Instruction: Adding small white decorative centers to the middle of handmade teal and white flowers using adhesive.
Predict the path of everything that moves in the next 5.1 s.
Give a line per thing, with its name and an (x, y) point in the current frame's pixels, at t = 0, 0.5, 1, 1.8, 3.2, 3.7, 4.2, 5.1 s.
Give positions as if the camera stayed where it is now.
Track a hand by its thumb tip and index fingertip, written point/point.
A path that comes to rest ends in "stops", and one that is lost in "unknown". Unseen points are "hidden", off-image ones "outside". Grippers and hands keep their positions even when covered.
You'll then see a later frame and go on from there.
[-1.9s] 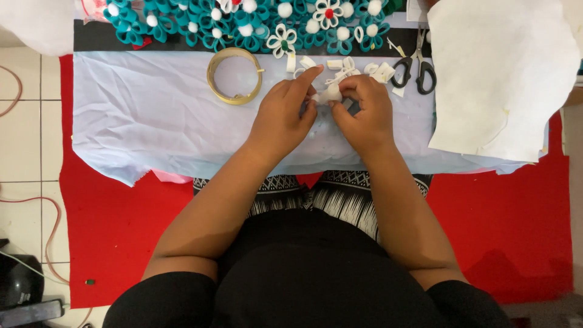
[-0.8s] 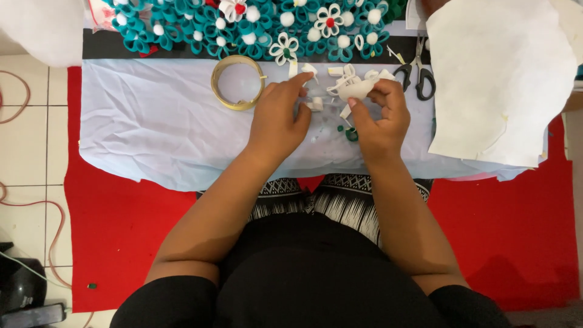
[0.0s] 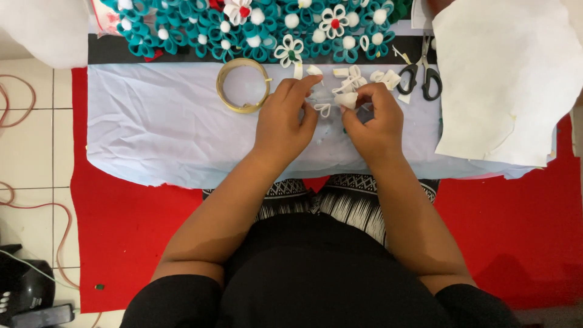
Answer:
small white glue bottle: (347, 99) (348, 102) (372, 92) (374, 92) (367, 112) (361, 120) (360, 118) (363, 115)
white felt petal loop: (298, 71) (298, 71) (298, 71) hidden (330, 132) (330, 132) (328, 126) (330, 124)
left hand: (306, 104)/(318, 78) (311, 103)/(323, 83) (333, 116)/(323, 75) (292, 83)/(295, 47) (328, 135)/(338, 102) (323, 134)/(340, 100) stops
right hand: (346, 108)/(355, 101) (346, 107)/(354, 101) (363, 93)/(383, 89) (364, 96)/(383, 89) (375, 112)/(374, 105) (370, 112)/(367, 111) (368, 113)/(364, 110) (371, 110)/(370, 106)

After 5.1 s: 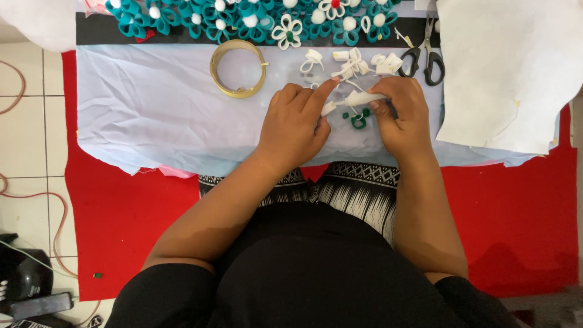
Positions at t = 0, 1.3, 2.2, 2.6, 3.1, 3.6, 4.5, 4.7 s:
small white glue bottle: (363, 97) (368, 103) (394, 82) (394, 82) (400, 80) (370, 81) (325, 84) (323, 88)
white felt petal loop: (328, 108) (333, 104) (307, 102) (308, 101) (307, 99) (307, 99) hidden hidden
left hand: (323, 114)/(334, 80) (324, 107)/(331, 103) (295, 104)/(304, 78) (296, 102)/(305, 76) (304, 108)/(305, 78) (299, 108)/(303, 79) (305, 103)/(304, 76) (306, 104)/(304, 77)
right hand: (371, 93)/(370, 89) (373, 104)/(377, 96) (396, 88)/(409, 84) (396, 89)/(408, 84) (401, 90)/(416, 85) (365, 90)/(378, 82) (321, 88)/(332, 85) (320, 93)/(331, 89)

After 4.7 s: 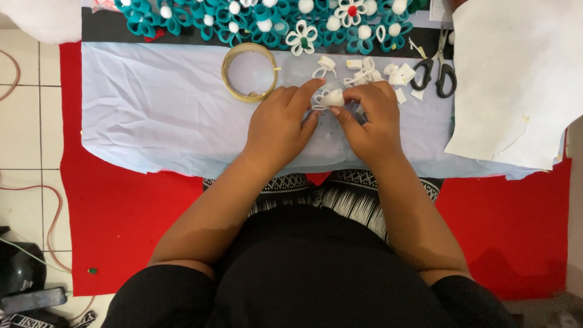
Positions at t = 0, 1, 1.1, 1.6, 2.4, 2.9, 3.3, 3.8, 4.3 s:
small white glue bottle: (334, 97) (336, 102) (335, 103) (336, 102) (343, 98) (368, 91) (355, 85) (338, 105) (338, 104)
left hand: (316, 111)/(315, 85) (315, 110)/(314, 85) (315, 111)/(315, 85) (316, 111)/(316, 88) (312, 111)/(320, 86) (315, 116)/(319, 82) (309, 110)/(316, 84) (304, 110)/(318, 72) (304, 106)/(321, 66)
right hand: (332, 102)/(343, 99) (335, 105)/(342, 103) (333, 104)/(341, 104) (335, 105)/(341, 104) (342, 100)/(348, 99) (365, 96)/(375, 97) (350, 94)/(365, 90) (343, 113)/(348, 111) (343, 113)/(345, 110)

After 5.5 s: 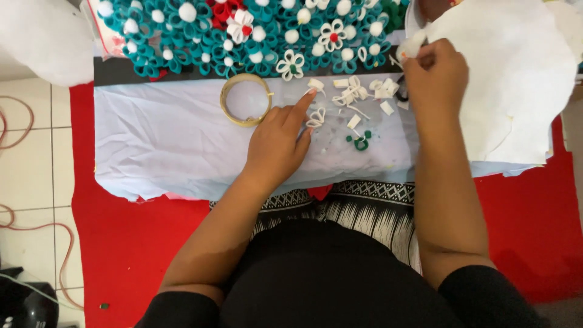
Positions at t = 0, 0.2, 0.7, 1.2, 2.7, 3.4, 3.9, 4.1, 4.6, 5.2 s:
small white glue bottle: (412, 46) (410, 45) (408, 47) (408, 47) (408, 47) (414, 81) (392, 92) (392, 104) (371, 133) (361, 144)
white felt petal loop: (312, 96) (312, 96) (312, 96) (312, 96) (312, 96) (312, 96) (325, 99) (327, 122) (326, 146) (328, 147)
left hand: (309, 130)/(313, 92) (309, 129)/(311, 94) (304, 128)/(312, 99) (307, 131)/(310, 96) (308, 132)/(313, 100) (302, 105)/(308, 73) (317, 106)/(320, 76) (318, 128)/(321, 106) (322, 150)/(329, 124) (322, 149)/(331, 122)
right hand: (407, 58)/(417, 62) (405, 58)/(413, 61) (412, 72)/(400, 72) (330, 118)/(333, 112) (406, 77)/(421, 65) (406, 85)/(423, 77) (387, 96)/(396, 86) (384, 113)/(396, 102) (368, 137)/(375, 130) (355, 147)/(362, 139)

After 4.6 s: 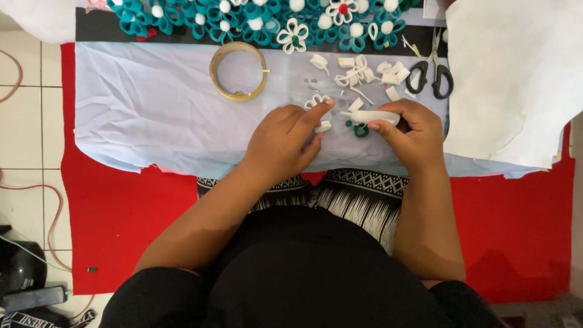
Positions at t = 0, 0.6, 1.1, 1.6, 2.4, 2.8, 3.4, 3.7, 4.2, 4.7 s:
small white glue bottle: (373, 118) (362, 128) (362, 128) (363, 128) (367, 125) (360, 124) (358, 121) (364, 119) (377, 110) (381, 107)
white felt petal loop: (323, 127) (325, 129) (325, 129) (325, 128) (326, 127) (322, 121) (321, 118) (322, 118) (323, 120) (318, 116)
left hand: (319, 131)/(329, 103) (319, 130)/(331, 101) (318, 132)/(332, 102) (318, 131)/(331, 103) (317, 125)/(326, 107) (313, 118)/(318, 92) (318, 121)/(323, 94) (316, 119)/(325, 97) (318, 123)/(325, 102) (309, 119)/(312, 99)
right hand: (369, 121)/(378, 115) (355, 131)/(363, 123) (356, 132)/(363, 120) (356, 133)/(365, 120) (361, 129)/(370, 118) (353, 127)/(361, 115) (351, 125)/(361, 114) (357, 122)/(365, 112) (375, 112)/(383, 110) (378, 110)/(387, 108)

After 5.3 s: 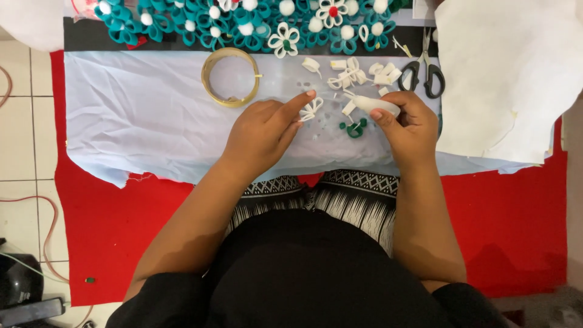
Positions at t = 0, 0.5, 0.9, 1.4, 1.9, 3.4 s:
small white glue bottle: (374, 106) (382, 97) (321, 103) (321, 107) stops
right hand: (374, 110)/(382, 106) (381, 101)/(390, 96) (317, 105)/(326, 97) (317, 110)/(327, 104) (318, 108)/(327, 105) (319, 113)/(330, 103)

